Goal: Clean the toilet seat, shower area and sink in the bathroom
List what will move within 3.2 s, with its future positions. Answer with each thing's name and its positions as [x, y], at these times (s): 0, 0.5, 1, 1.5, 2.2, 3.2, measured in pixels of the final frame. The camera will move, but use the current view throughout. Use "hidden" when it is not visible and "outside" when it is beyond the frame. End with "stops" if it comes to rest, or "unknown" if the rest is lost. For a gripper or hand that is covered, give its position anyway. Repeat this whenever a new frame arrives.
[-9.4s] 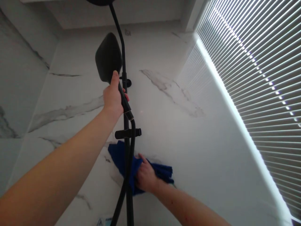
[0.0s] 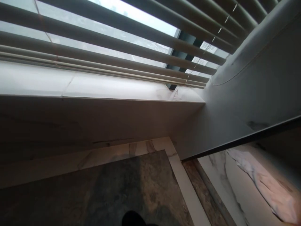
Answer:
blue cleaning cloth: hidden [170, 145] [115, 154] outside [105, 208] [148, 153]

